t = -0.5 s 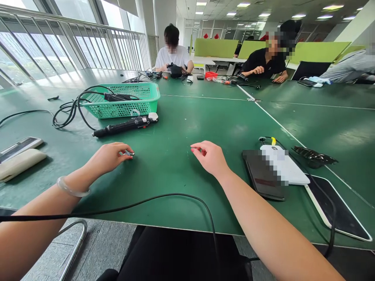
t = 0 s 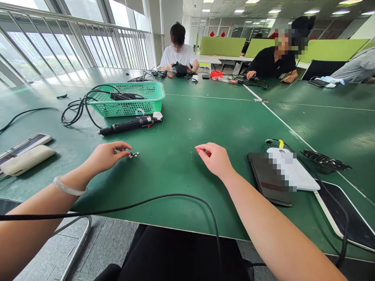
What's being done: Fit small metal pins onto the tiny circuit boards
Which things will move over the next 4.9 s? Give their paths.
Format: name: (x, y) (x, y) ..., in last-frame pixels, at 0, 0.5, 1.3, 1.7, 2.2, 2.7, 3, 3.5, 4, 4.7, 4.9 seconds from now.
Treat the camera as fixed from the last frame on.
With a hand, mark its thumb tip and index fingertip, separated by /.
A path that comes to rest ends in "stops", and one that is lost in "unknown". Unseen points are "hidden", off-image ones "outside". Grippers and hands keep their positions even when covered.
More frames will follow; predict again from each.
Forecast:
tiny blue circuit board: hidden hidden (178, 144) (182, 147) (184, 149) (185, 151) (184, 150) (184, 149) stops
left hand: (131, 152)/(131, 150) (179, 152)/(178, 152) (177, 143)/(181, 139) (182, 148)/(182, 145) (188, 154)/(186, 149) (190, 154)/(186, 150) (189, 154)/(186, 149) (189, 152)/(185, 147) (188, 150)/(185, 146) (189, 152)/(187, 148) (190, 153)/(188, 148)
right hand: (199, 150)/(195, 150) (199, 151)/(194, 152) (204, 156)/(200, 155) (197, 152)/(194, 154) (190, 151)/(186, 153) (193, 150)/(188, 154) (190, 151)/(187, 153) (191, 151)/(187, 152) (189, 152)/(186, 153) (190, 150)/(190, 150) (190, 151)/(192, 150)

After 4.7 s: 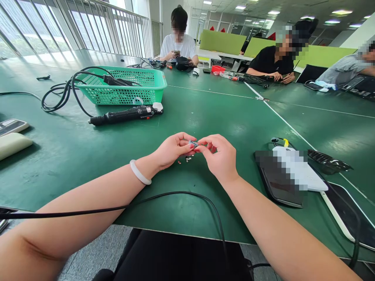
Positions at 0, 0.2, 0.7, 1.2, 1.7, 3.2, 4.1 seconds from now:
tiny blue circuit board: (194, 144) (194, 144) (181, 140) (192, 149) (194, 150) (194, 148) (195, 145)
left hand: (198, 146)/(194, 141) (200, 147)/(196, 142) (182, 141)/(183, 136) (190, 154)/(198, 148) (193, 156)/(195, 149) (196, 152)/(194, 146) (196, 150)/(198, 140)
right hand: (198, 145)/(198, 145) (198, 145)/(200, 144) (189, 154)/(185, 158) (201, 148)/(199, 151) (201, 150)/(202, 155) (197, 143)/(197, 147) (197, 146)/(198, 147)

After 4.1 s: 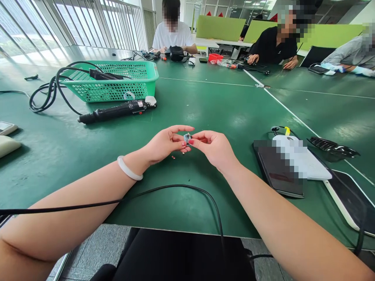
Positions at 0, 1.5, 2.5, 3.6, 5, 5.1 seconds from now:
tiny blue circuit board: (187, 138) (184, 140) (187, 143) (188, 150) (180, 137) (180, 137)
left hand: (189, 144)/(191, 133) (187, 142)/(188, 135) (190, 146)/(192, 141) (191, 153)/(191, 147) (183, 140)/(184, 133) (183, 140)/(183, 133)
right hand: (189, 140)/(191, 141) (191, 139)/(186, 143) (196, 139)/(191, 145) (193, 145)/(189, 149) (195, 154)/(191, 159) (196, 153)/(192, 155)

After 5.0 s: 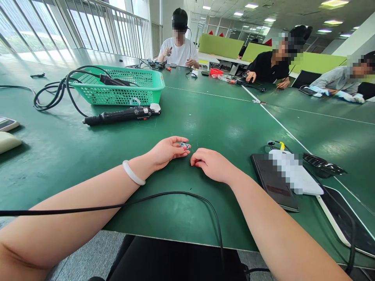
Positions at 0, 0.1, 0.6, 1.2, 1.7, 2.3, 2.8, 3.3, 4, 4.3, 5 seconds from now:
tiny blue circuit board: (185, 145) (184, 145) (186, 147) (189, 151) (189, 150) (190, 150) (199, 141) (191, 144) hidden hidden hidden
left hand: (187, 148)/(188, 141) (187, 148)/(187, 142) (186, 150)/(187, 143) (193, 157)/(193, 148) (192, 156)/(193, 148) (192, 155)/(193, 146) (191, 155)/(191, 141) (189, 143)/(194, 139) (132, 136)/(139, 130) unknown
right hand: (198, 162)/(194, 167) (198, 162)/(195, 163) (199, 159)/(198, 163) (196, 149)/(192, 153) (196, 150)/(192, 153) (195, 153)/(192, 147) (203, 144)/(201, 141) (194, 147)/(193, 146) (203, 145)/(202, 144) (203, 145)/(201, 145) (207, 145)/(201, 147)

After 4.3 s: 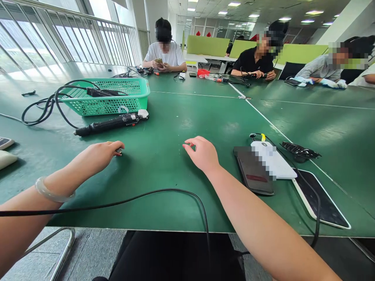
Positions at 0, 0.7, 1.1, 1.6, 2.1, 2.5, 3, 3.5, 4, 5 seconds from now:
tiny blue circuit board: hidden (129, 145) (167, 135) (161, 143) (170, 148) (174, 148) (173, 151) (175, 150) (174, 150) (172, 152)
right hand: (185, 145)/(184, 145) (188, 145)/(184, 147) (194, 150)/(188, 150) (194, 159)/(192, 161) (190, 138)/(187, 135) (177, 147)/(177, 148) (178, 148)/(177, 153) (179, 148)/(178, 153) (180, 148)/(178, 153) (186, 160)/(186, 163)

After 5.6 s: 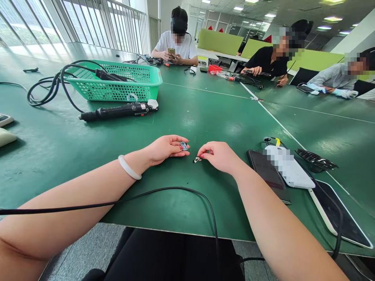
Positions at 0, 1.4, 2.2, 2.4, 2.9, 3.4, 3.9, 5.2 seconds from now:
tiny blue circuit board: (184, 146) (188, 151) (186, 152) (187, 145) (188, 149) (189, 156) (190, 158) (188, 144)
left hand: (186, 148)/(188, 142) (188, 156)/(192, 149) (189, 157)/(190, 149) (187, 149)/(187, 142) (189, 154)/(189, 146) (192, 160)/(193, 157) (192, 160)/(193, 157) (192, 146)/(188, 143)
right hand: (203, 155)/(199, 159) (204, 149)/(202, 152) (192, 150)/(185, 149) (201, 150)/(196, 148) (199, 155)/(197, 160) (196, 152)/(191, 159) (193, 154)/(191, 161) (191, 143)/(192, 145)

